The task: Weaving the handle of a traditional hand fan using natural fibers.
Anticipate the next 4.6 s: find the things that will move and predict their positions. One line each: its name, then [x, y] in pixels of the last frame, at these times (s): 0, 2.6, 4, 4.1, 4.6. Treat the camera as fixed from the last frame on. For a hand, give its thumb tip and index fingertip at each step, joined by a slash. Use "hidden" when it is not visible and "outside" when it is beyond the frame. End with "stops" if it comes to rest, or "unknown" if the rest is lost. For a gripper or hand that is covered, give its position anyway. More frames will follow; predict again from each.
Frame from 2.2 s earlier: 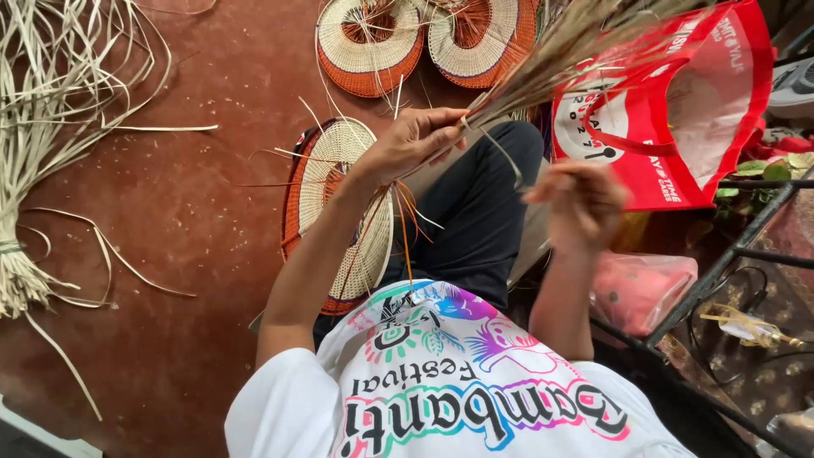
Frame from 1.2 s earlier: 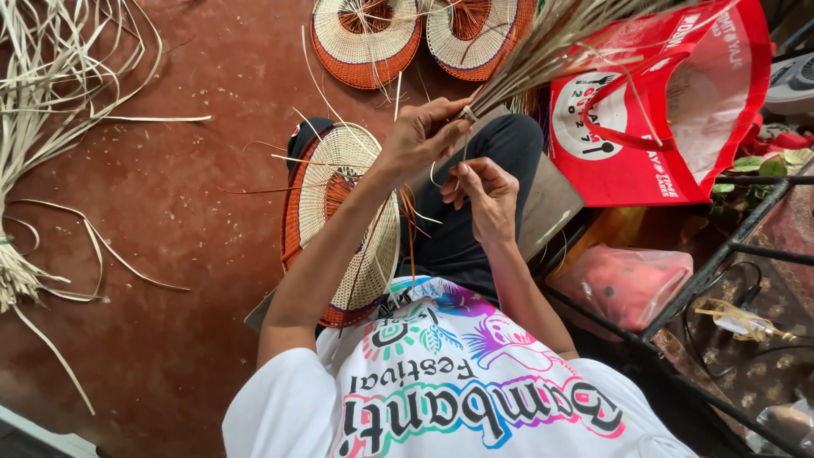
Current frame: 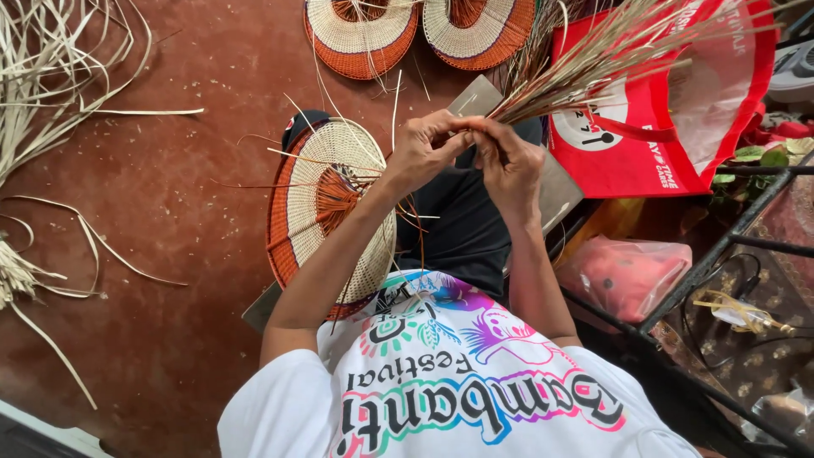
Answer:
orange and cream woven hand fan: [341, 206] [433, 176] [431, 190] stops
left hand: [471, 134]/[481, 118] [385, 49]/[351, 32] [443, 142]/[443, 116] [444, 141]/[445, 115] [428, 132]/[440, 91]
right hand: [470, 131]/[466, 120] [462, 131]/[455, 106] [446, 163]/[443, 132] [448, 162]/[444, 132] [439, 152]/[442, 123]

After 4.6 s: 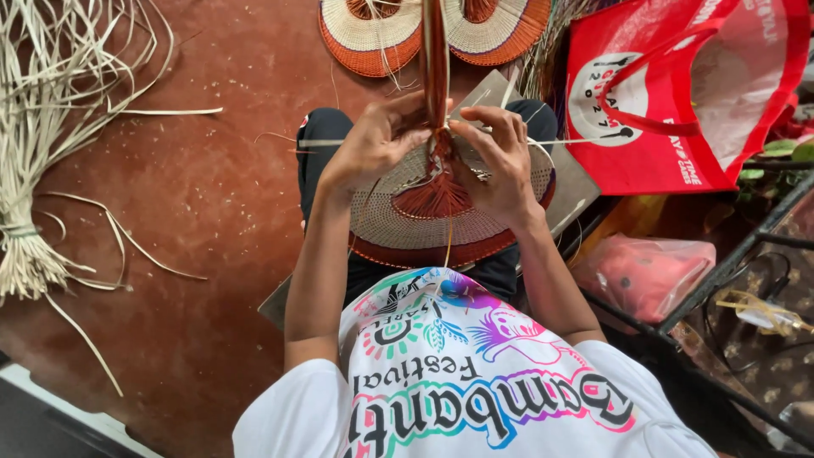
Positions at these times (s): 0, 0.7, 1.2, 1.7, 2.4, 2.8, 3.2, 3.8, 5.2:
orange and cream woven hand fan: [439, 188] [441, 190] [439, 191] [440, 191] [434, 195] [447, 190] [451, 168] [439, 186] [436, 181]
left hand: [436, 131]/[449, 88] [443, 147]/[451, 96] [440, 140]/[451, 95] [445, 136]/[454, 99] [449, 137]/[454, 103] [463, 142]/[467, 108] [468, 114]/[473, 96] [434, 143]/[444, 102] [430, 117]/[448, 63]
right hand: [448, 151]/[450, 122] [455, 137]/[455, 127] [449, 150]/[448, 134] [450, 147]/[453, 144] [434, 174]/[428, 177] [487, 171]/[480, 163] [509, 157]/[517, 138] [462, 165]/[451, 154] [445, 136]/[457, 129]

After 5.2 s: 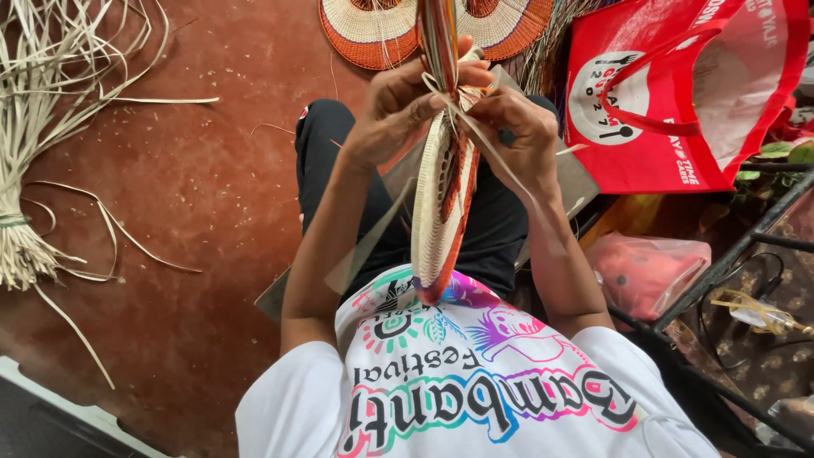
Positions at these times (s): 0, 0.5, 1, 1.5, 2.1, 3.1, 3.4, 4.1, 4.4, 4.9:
orange and cream woven hand fan: [446, 172] [446, 173] [460, 176] [469, 166] [466, 159] [463, 153] [465, 156] [483, 181] [450, 184] [448, 190]
left hand: [445, 105]/[465, 50] [446, 117]/[462, 72] [469, 121]/[480, 84] [446, 106]/[467, 60] [439, 109]/[449, 51] [449, 104]/[455, 54] [450, 111]/[464, 64] [452, 119]/[460, 63] [420, 102]/[428, 64] [417, 120]/[425, 60]
right hand: [456, 127]/[469, 120] [467, 116]/[470, 114] [476, 109]/[464, 109] [474, 126]/[482, 121] [467, 128]/[462, 111] [463, 143]/[457, 141] [471, 116]/[483, 99] [559, 138]/[540, 103] [461, 169]/[446, 147] [451, 158]/[436, 134]

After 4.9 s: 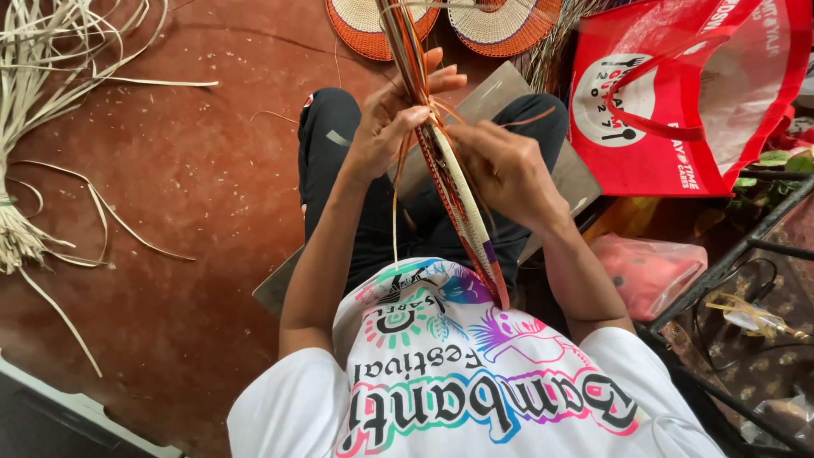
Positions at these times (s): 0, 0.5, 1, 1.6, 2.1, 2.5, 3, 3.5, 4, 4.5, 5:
orange and cream woven hand fan: [454, 188] [459, 188] [461, 189] [465, 189] [464, 190] [463, 191] [462, 192] [459, 190] [451, 188] [450, 189] [417, 188]
left hand: [425, 116]/[436, 55] [434, 117]/[446, 65] [440, 104]/[455, 59] [435, 109]/[445, 63] [438, 107]/[447, 72] [439, 106]/[451, 75] [442, 93]/[455, 73] [435, 96]/[444, 76] [417, 92]/[429, 71] [416, 90]/[429, 69] [410, 83]/[402, 83]
right hand: [459, 156]/[445, 131] [460, 118]/[451, 107] [476, 81]/[469, 79] [447, 108]/[447, 97] [440, 81]/[451, 78] [445, 82]/[454, 79] [452, 87]/[451, 87] [487, 109]/[483, 124] [476, 168]/[471, 180] [467, 193]/[466, 204] [463, 197]/[459, 206]

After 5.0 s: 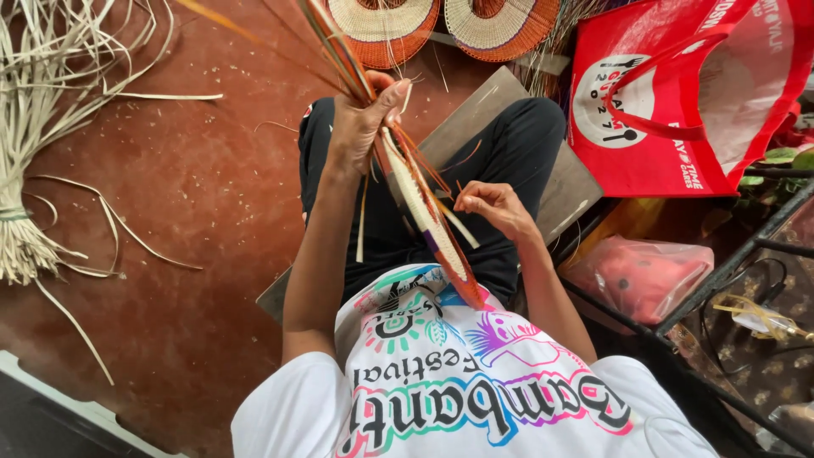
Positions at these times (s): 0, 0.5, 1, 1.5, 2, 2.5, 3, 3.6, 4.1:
orange and cream woven hand fan: [415, 193] [407, 196] [407, 193] [402, 182] [362, 165] [355, 165] [401, 122] [407, 121] [407, 119]
left hand: [403, 91]/[396, 91] [377, 78]/[367, 102] [372, 81]/[358, 98] [362, 68]/[351, 88] [229, 23]/[259, 61] [201, 31]/[229, 66] outside/[311, 24] outside/[332, 12] outside/[336, 4]
right hand: [463, 200]/[460, 209] [477, 177]/[473, 187] [474, 161]/[470, 174] [468, 157]/[462, 167] [536, 113]/[522, 126] [578, 105]/[573, 105] [548, 134]/[546, 134] [548, 121]/[550, 115] [553, 139]/[553, 139]

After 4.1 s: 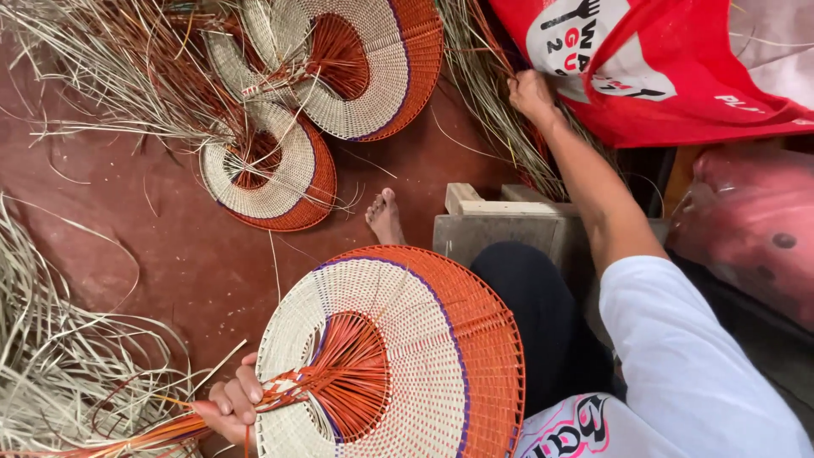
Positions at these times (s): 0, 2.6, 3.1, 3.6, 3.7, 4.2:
orange and cream woven hand fan: [369, 371] hidden hidden [355, 360] [355, 364] [346, 418]
right hand: [528, 86]/[528, 83] [472, 34]/[470, 36] unknown

